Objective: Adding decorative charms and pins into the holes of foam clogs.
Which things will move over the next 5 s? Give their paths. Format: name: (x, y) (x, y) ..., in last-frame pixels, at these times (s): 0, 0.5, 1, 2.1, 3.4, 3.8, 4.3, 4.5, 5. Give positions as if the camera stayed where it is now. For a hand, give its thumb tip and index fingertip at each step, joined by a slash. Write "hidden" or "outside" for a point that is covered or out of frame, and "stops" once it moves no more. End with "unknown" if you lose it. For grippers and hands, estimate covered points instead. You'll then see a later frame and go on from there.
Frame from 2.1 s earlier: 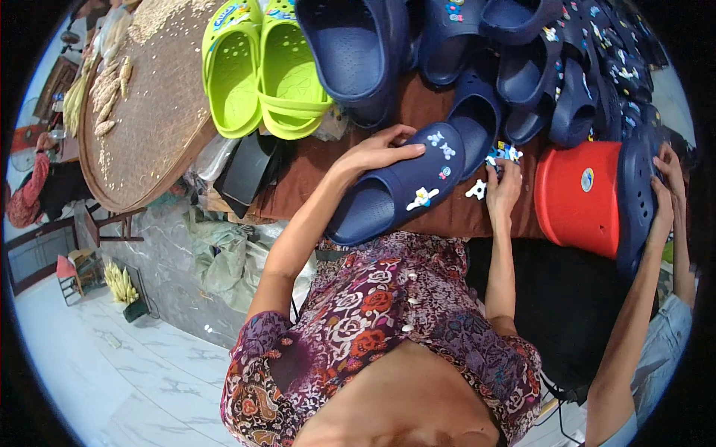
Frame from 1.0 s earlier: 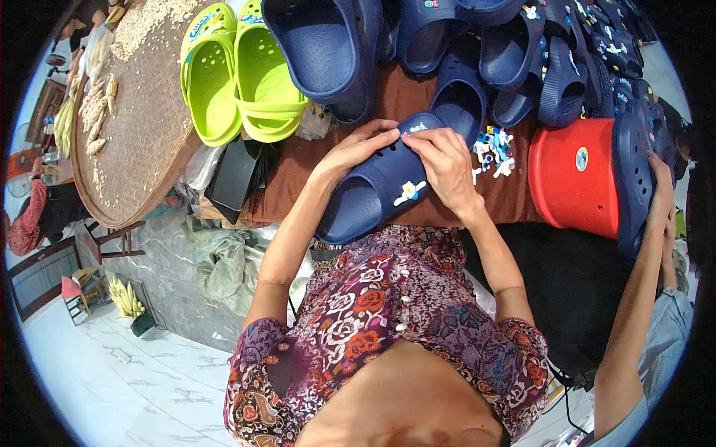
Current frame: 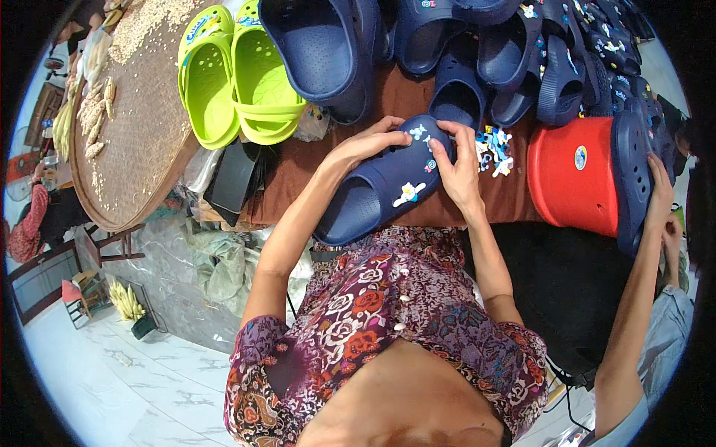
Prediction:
yellow and black label charm: hidden hidden hidden (493, 132) (390, 141) stops
left hand: (409, 139)/(408, 130) (410, 142)/(409, 131) (374, 152)/(376, 138) (365, 161)/(364, 138) (376, 193)/(387, 140) (377, 165)/(387, 141) stops
right hand: (434, 142)/(442, 126) (433, 142)/(442, 126) (464, 146)/(465, 135) (492, 137)/(498, 135) (403, 150)/(401, 140) (400, 149)/(401, 140) (402, 152)/(398, 142) (406, 157)/(400, 140) (472, 164)/(471, 157)

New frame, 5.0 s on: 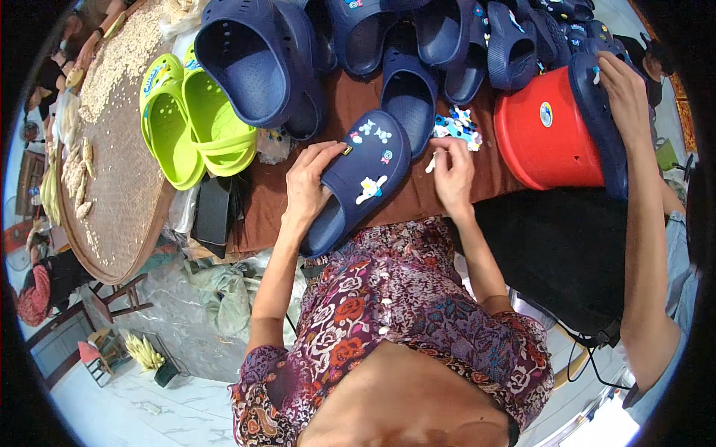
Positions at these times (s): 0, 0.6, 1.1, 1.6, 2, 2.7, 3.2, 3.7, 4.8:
navy foam clog with bunny and yellow label charms: (358, 182) (354, 183) (352, 184) (347, 187) (350, 186) (356, 180) (363, 141) (394, 90) outside
small pink and white charm: (356, 137) (361, 141) hidden hidden hidden (360, 138) (340, 95) (355, 33) hidden
yellow and black label charm: (347, 149) (349, 152) (347, 150) (348, 151) (348, 152) (348, 148) (331, 113) (352, 56) hidden
small pale charm: hidden (458, 143) (354, 159) (340, 163) (340, 161) (339, 157) (322, 128) (348, 72) hidden
left hand: (336, 171)/(342, 146) (325, 181)/(329, 160) (329, 179)/(327, 155) (330, 180)/(330, 153) (334, 177)/(338, 155) (325, 179)/(330, 146) (320, 156)/(318, 121) (359, 129)/(334, 94) (306, 122)/(292, 97)
right hand: (439, 150)/(436, 143) (452, 146)/(457, 143) (359, 153)/(358, 146) (341, 155)/(347, 152) (353, 150)/(349, 145) (407, 169)/(405, 154) (387, 197)/(404, 162) (408, 183)/(421, 137) (375, 43)/(376, 24)

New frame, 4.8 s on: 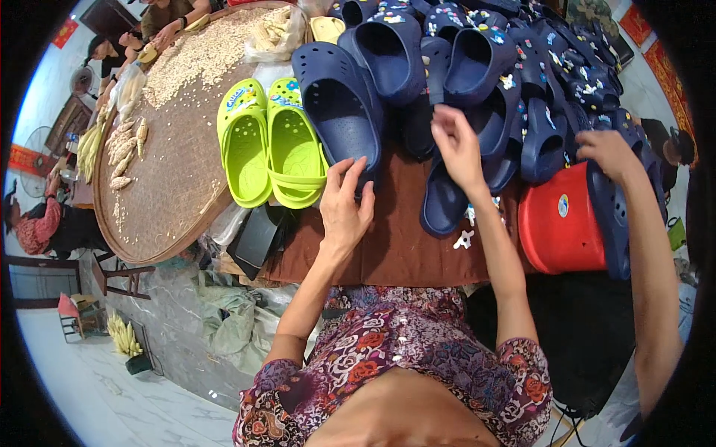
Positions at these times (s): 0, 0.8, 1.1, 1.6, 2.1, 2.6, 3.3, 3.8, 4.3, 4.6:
navy foam clog with puppy and blue lettering charms: (445, 196) (432, 195) (408, 222) (388, 239) (395, 229) (404, 229) (401, 229) (399, 231) (393, 232) (393, 232)
white puppy charm with blue cap: hidden hidden hidden hidden hidden (480, 201) (471, 196) (475, 201) (429, 207) (417, 199)
left hand: (367, 184)/(361, 159) (403, 217)/(404, 193) (395, 221)/(404, 193) (369, 240)/(382, 214) (379, 247)/(384, 239) (391, 241)/(388, 234) (381, 230)/(381, 230) (386, 234)/(386, 235) (398, 236)/(402, 226) (398, 238)/(401, 226)
right hand: (433, 129)/(436, 112) (455, 199)/(462, 181) (424, 240)/(432, 221) (458, 225)/(469, 206) (460, 224)/(472, 207) (465, 225)/(478, 207) (477, 206)/(481, 198) (473, 202)/(483, 198) (433, 209)/(439, 202) (420, 198)/(425, 193)

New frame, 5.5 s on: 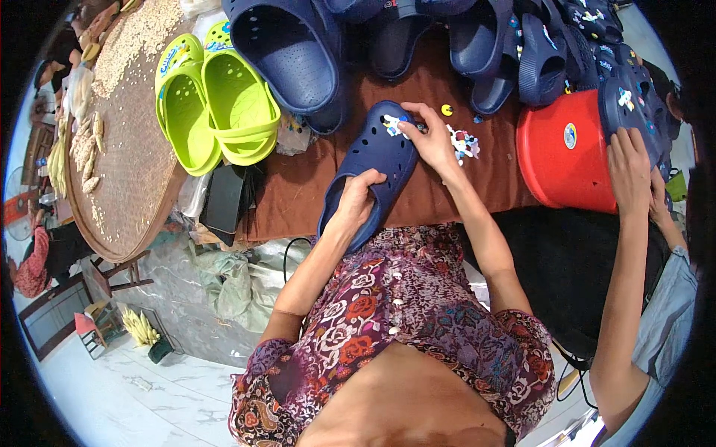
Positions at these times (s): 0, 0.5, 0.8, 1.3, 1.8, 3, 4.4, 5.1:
round yellow charm: (446, 110) (446, 110) (446, 110) (446, 108) (416, 140) (404, 146) stops
small round blue charm: (478, 120) (478, 120) (478, 120) (478, 120) (478, 120) (478, 120) (404, 118) (406, 120)
left hand: (380, 176)/(383, 157) (376, 172)/(380, 158) (377, 171)/(381, 159) (377, 168)/(383, 164) (381, 177)/(385, 168) (382, 180)/(384, 176) (381, 177)/(386, 164) (379, 170)/(383, 161)
right hand: (400, 126)/(404, 109) (472, 125)/(477, 114) (471, 131)/(470, 124) (443, 114)/(448, 104) (421, 141)/(418, 134) (407, 147)/(413, 145) (403, 128)/(405, 111) (472, 129)/(470, 118)

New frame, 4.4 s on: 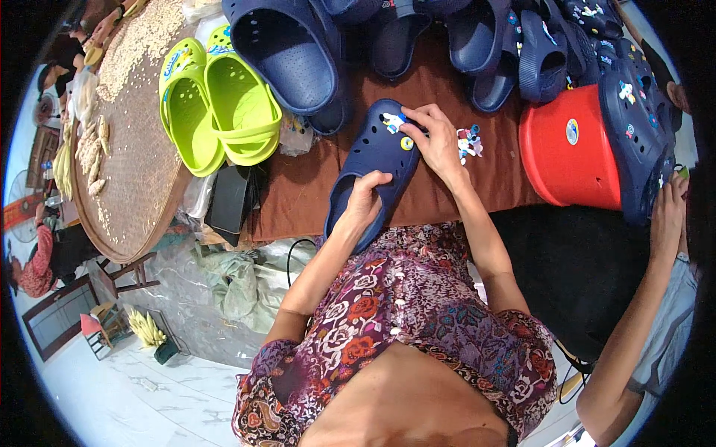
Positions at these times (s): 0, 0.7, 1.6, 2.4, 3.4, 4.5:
left hand: (384, 176)/(389, 163) (382, 168)/(386, 160) (386, 174)/(386, 161) (384, 171)/(389, 179) (394, 181)/(387, 168) (360, 158)/(371, 141)
right hand: (405, 127)/(407, 110) (475, 127)/(473, 116) (454, 154)/(457, 148) (405, 174)/(402, 183) (439, 166)/(439, 167) (468, 152)/(469, 145)

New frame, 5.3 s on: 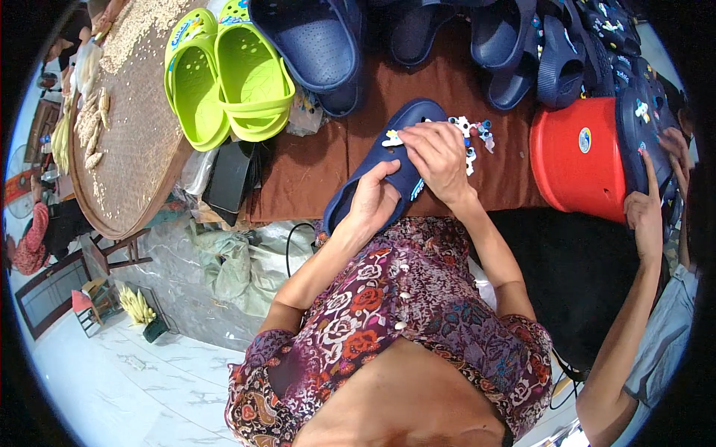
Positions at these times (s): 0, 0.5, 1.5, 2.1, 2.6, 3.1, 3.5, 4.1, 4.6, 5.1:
navy foam clog with puppy and blue lettering charms: (386, 168) (388, 168) (389, 172) (391, 171) (389, 170) (388, 172) (389, 170) (401, 132) (448, 67) outside
white puppy charm with blue cap: (428, 124) (437, 131) (437, 139) (437, 139) (428, 140) (426, 142) (430, 141) (432, 100) (467, 17) outside
round yellow charm: hidden hidden hidden hidden (429, 164) (428, 164) (430, 164) (439, 127) (484, 49) hidden
blue and white lettering charm: (417, 189) (420, 192) (411, 198) (411, 199) (407, 191) (406, 192) (408, 192) (416, 163) (465, 98) hidden
white puppy charm with yellow detail: (394, 139) (403, 142) (400, 145) (402, 145) (391, 145) (389, 146) (392, 145) (387, 113) (413, 40) outside
left hand: (395, 162)/(401, 147) (402, 165)/(407, 154) (386, 154)/(400, 150) (383, 152)/(398, 151) (371, 151)/(389, 149) (368, 151)/(388, 148) (370, 151)/(391, 148) (371, 132)/(393, 122) (397, 65)/(433, 52) (358, 127)/(362, 108)
right hand: (413, 149)/(406, 134) (419, 157)/(412, 140) (415, 162)/(408, 144) (415, 163)/(408, 145) (472, 150)/(477, 144) (470, 151)/(475, 145) (452, 128)/(450, 121) (433, 166)/(452, 141) (408, 175)/(427, 143) (505, 30)/(494, 22)

